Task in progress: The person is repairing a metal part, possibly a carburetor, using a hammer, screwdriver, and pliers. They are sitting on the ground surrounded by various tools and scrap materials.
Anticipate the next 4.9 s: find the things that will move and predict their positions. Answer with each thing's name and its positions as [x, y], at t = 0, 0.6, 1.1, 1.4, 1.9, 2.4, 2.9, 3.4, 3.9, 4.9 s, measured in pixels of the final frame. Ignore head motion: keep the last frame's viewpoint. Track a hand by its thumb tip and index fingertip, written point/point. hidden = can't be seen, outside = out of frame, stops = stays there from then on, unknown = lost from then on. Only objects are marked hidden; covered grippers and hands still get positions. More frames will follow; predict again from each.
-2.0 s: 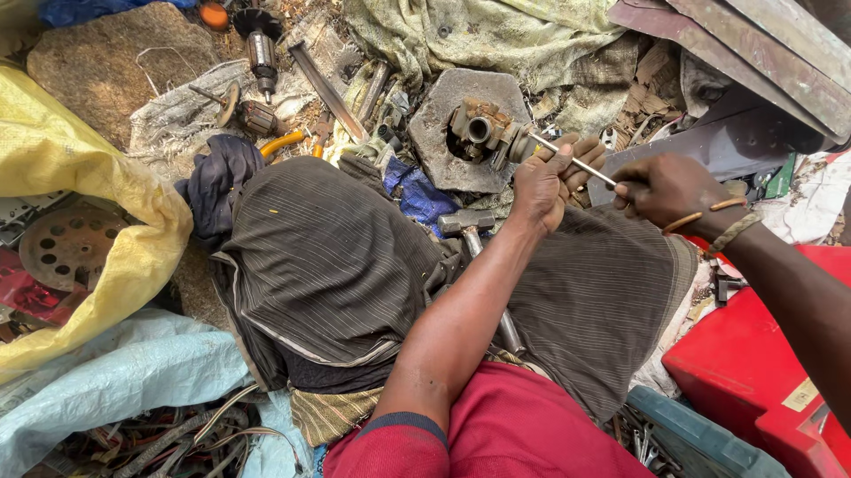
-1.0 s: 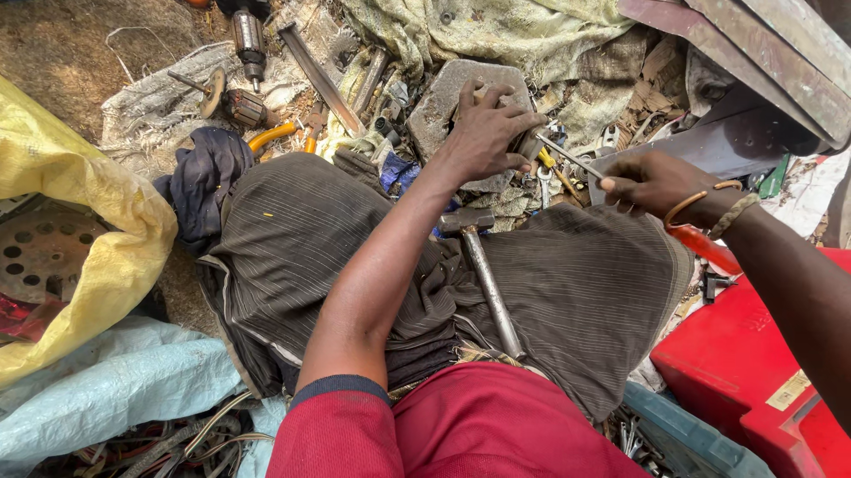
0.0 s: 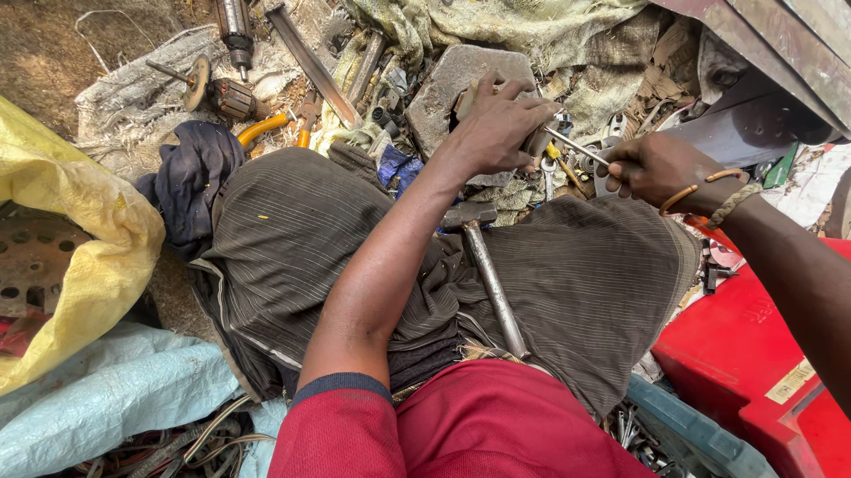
red-handled screwdriver: [641, 186] [636, 169] [572, 186] [601, 187] [597, 247] [514, 338] [546, 318] [488, 288] [388, 305] [626, 90]
metal carburetor body: [503, 117] [508, 116] [506, 109] [493, 102] stops
round grey metal cap: [540, 138] [556, 134] [562, 121] [592, 132] [532, 198] [433, 253] [454, 233] [416, 197] [25, 226] [25, 226]
long coil spring: hidden hidden hidden hidden [473, 208] [369, 195] outside stops
left hand: [534, 166]/[561, 114] [548, 168]/[561, 108] [552, 160]/[571, 99] [563, 146]/[570, 90] [449, 111]/[459, 89] [367, 250]/[375, 211] [378, 249]/[374, 239] [388, 291]/[392, 270] outside [384, 401]/[382, 395]
right hand: [607, 171]/[603, 170] [607, 150]/[609, 167] [582, 113]/[563, 122] [613, 121]/[587, 112] [537, 222]/[531, 172] [449, 293]/[434, 294] [467, 277]/[455, 266] [419, 258]/[397, 239] [375, 214]/[348, 192] [582, 133]/[607, 107]

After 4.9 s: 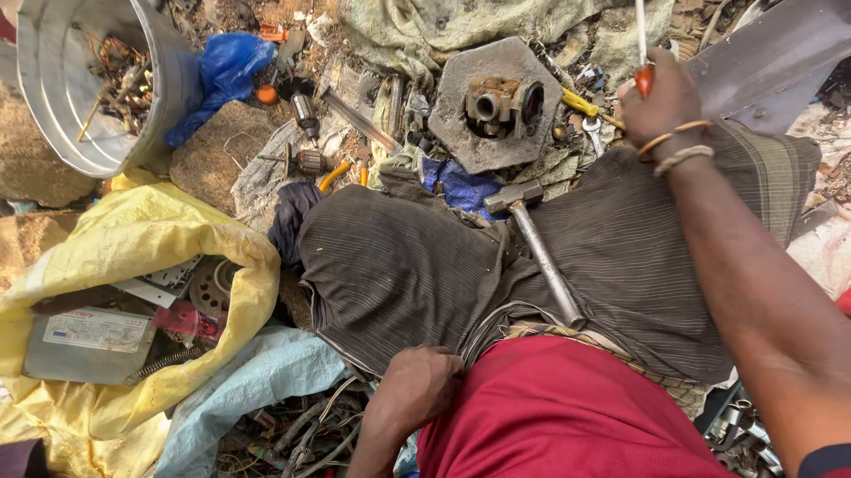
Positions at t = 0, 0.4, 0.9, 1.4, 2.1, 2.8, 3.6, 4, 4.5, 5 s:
red-handled screwdriver: [641, 33] [606, 38] stops
metal carburetor body: [500, 105] [501, 108] [506, 113] [512, 111] [519, 109] [518, 109] [518, 153] [516, 151] [523, 144] [521, 120]
slide piston with black diaphragm: [531, 101] [527, 109] [535, 120] [547, 121] [597, 79] [471, 13] stops
left hand: [456, 383]/[456, 379] [501, 143]/[494, 108] [516, 135]/[508, 89] [510, 138]/[516, 93] [529, 150]/[527, 76] [474, 120]/[470, 109] [487, 114]/[505, 148] [474, 109]/[508, 134] [476, 113]/[518, 127] [547, 158]/[506, 96]
right hand: [623, 91]/[645, 54] [535, 92]/[536, 79] [567, 109]/[555, 101] [569, 95]/[569, 98] [557, 73]/[572, 53] [540, 130]/[562, 91] [577, 141]/[554, 149] [580, 140]/[553, 149] [590, 136]/[554, 137] [575, 110]/[552, 104]

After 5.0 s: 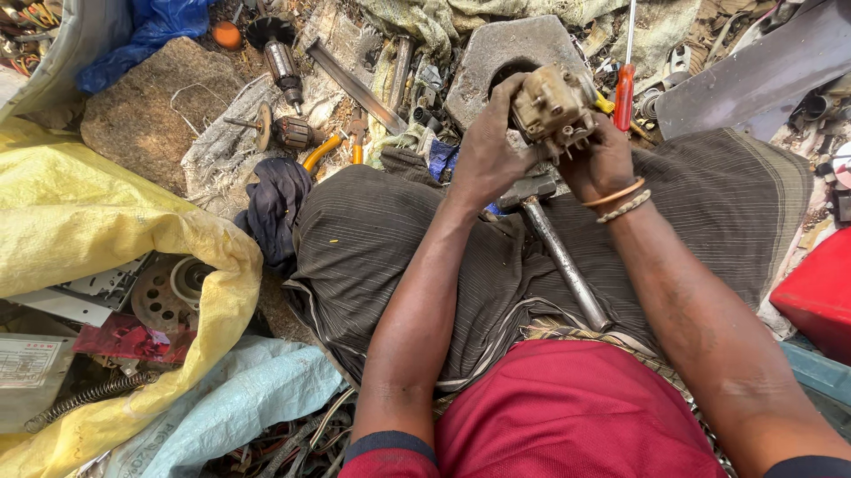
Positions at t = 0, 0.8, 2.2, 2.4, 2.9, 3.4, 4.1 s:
metal carburetor body: [552, 109] [536, 98] [519, 95] stops
steel-handled hammer: [561, 256] [561, 256] [560, 246] [558, 247] [559, 250] [563, 253] [592, 123]
flat steel chisel: [355, 86] [355, 86] [350, 84] [364, 34] [512, 31] [510, 36] [507, 40]
left hand: [558, 151]/[527, 79] [504, 119]/[509, 82] [349, 76]/[310, 71] [353, 24]/[336, 12] outside [518, 5]/[495, 2] [513, 16]/[491, 28]
right hand: [591, 103]/[561, 94] [560, 121]/[562, 94] [531, 237]/[522, 214] [529, 237]/[522, 214] [534, 239]/[530, 218] [538, 235]/[533, 213] [572, 147]/[618, 94]

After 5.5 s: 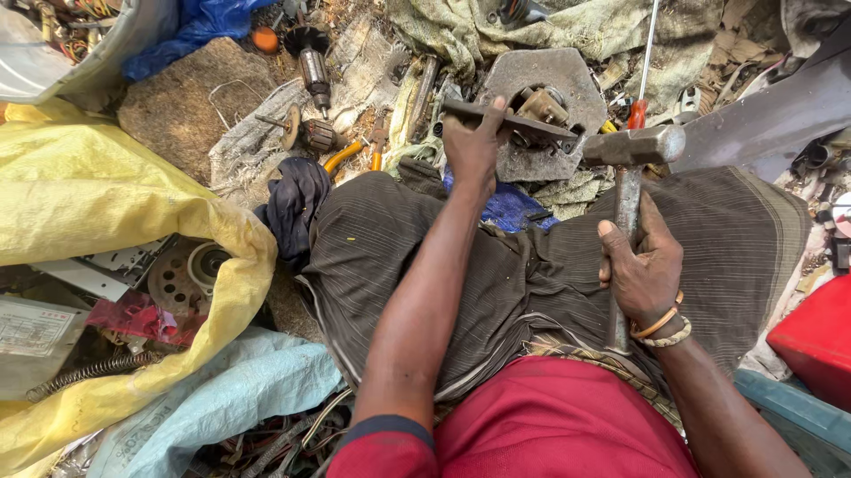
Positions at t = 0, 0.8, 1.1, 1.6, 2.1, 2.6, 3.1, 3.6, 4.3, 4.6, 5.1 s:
red-handled screwdriver: [646, 66] [646, 66] [646, 66] [646, 66] [646, 66] [646, 66] [646, 66] [678, 132] [658, 192] [653, 223] [644, 222]
metal carburetor body: [539, 112] [539, 112] [539, 112] [539, 112] [539, 112] [539, 112] [539, 112] [546, 117] [549, 119] stops
steel-handled hammer: [628, 219] [669, 190] [623, 188] [662, 195] [598, 203] [570, 283] [593, 262] stops
flat steel chisel: [511, 121] [508, 139] [511, 138] [511, 142] [507, 151] [392, 144] stops
left hand: [501, 100]/[483, 112] [492, 124]/[478, 131] [499, 125]/[486, 137] [496, 131]/[484, 149] [497, 141]/[489, 165] [388, 126]/[384, 128] [473, 90]/[465, 75] [550, 154]/[561, 106] [572, 165]/[553, 86] [583, 156]/[542, 91] [576, 154]/[533, 81]
right hand: [600, 226]/[630, 180] [628, 218]/[692, 177] [605, 209]/[646, 164] [625, 218]/[673, 181] [576, 211]/[615, 176] [550, 264]/[548, 245] [619, 135]/[644, 93] [691, 172]/[691, 157] [704, 248]/[724, 217] [689, 277]/[704, 257] [676, 270]/[690, 253]

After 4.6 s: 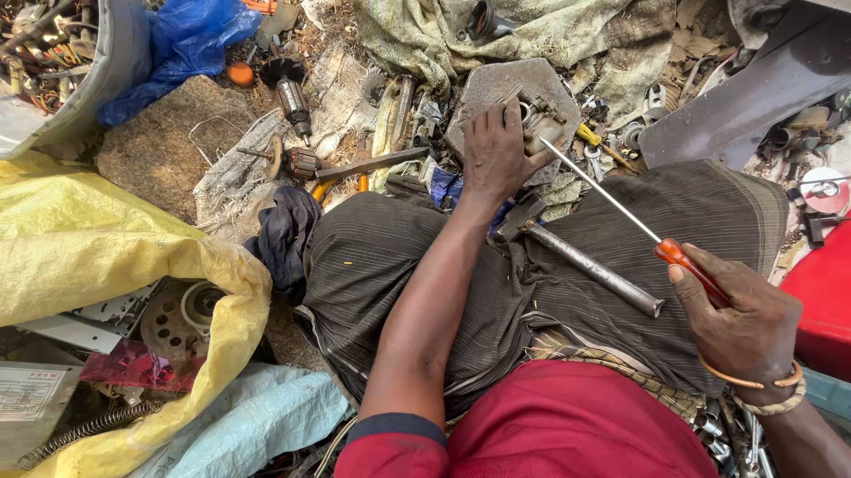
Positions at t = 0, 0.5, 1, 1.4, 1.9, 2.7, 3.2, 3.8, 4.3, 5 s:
red-handled screwdriver: [636, 220] [629, 219] [621, 222] [632, 214] [626, 219] [621, 218] [625, 215] [620, 215] [619, 227] [630, 224]
left hand: [561, 159]/[515, 100] [554, 158]/[505, 92] [549, 169]/[510, 96] [553, 168]/[516, 98] [516, 152]/[503, 115] [585, 175]/[598, 185] [591, 174]/[598, 183] [581, 164]/[593, 162] [578, 158]/[586, 154] [567, 153]/[574, 146]
right hand: [676, 268]/[688, 247] [662, 262]/[674, 244] [668, 263]/[654, 253] [660, 264]/[668, 231] [642, 254]/[651, 219] [666, 260]/[657, 234] [650, 253]/[661, 229] [613, 228]/[628, 234] [618, 221]/[615, 223] [599, 215]/[600, 220]

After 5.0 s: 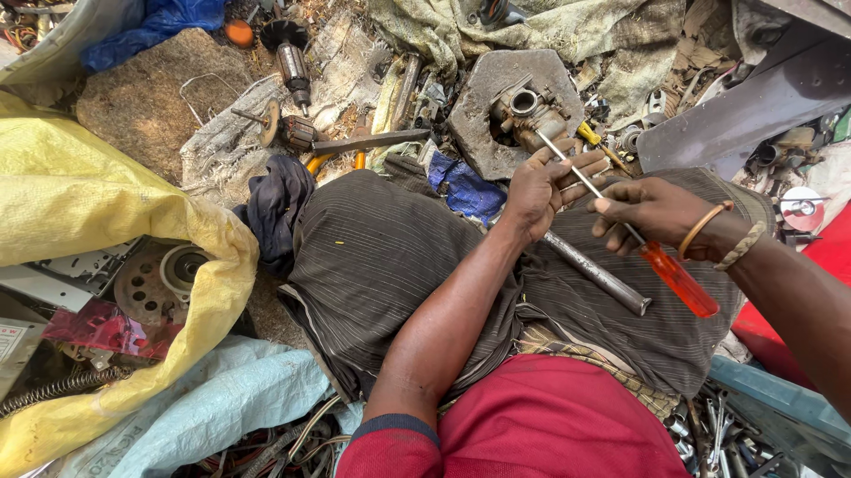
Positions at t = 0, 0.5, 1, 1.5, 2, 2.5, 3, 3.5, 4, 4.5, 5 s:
red-handled screwdriver: [625, 223] [621, 223] [623, 245] [622, 243] [623, 243] [618, 239] [618, 233] [605, 225] [606, 218] [605, 228] [588, 238]
metal carburetor body: [529, 116] [530, 117] [526, 118] [524, 115] [524, 116] [528, 119] [528, 119] [512, 117] [519, 120] [513, 123] [510, 125]
left hand: [567, 150]/[574, 144] [540, 134]/[538, 129] [512, 132]/[518, 124] [523, 126]/[513, 129] [531, 129]/[513, 139] [359, 173]/[364, 192] [323, 200]/[304, 194] [519, 152]/[533, 126] [531, 169]/[506, 126] [536, 161]/[513, 102] [531, 158]/[511, 99]
right hand: [593, 214]/[593, 219] [603, 222]/[611, 222] [621, 236]/[611, 237] [620, 227]/[610, 230] [621, 227]/[610, 230] [618, 231]/[603, 223] [619, 244]/[598, 218] [612, 247]/[594, 219] [607, 250]/[595, 215] [617, 285]/[624, 255] [605, 289]/[610, 263]

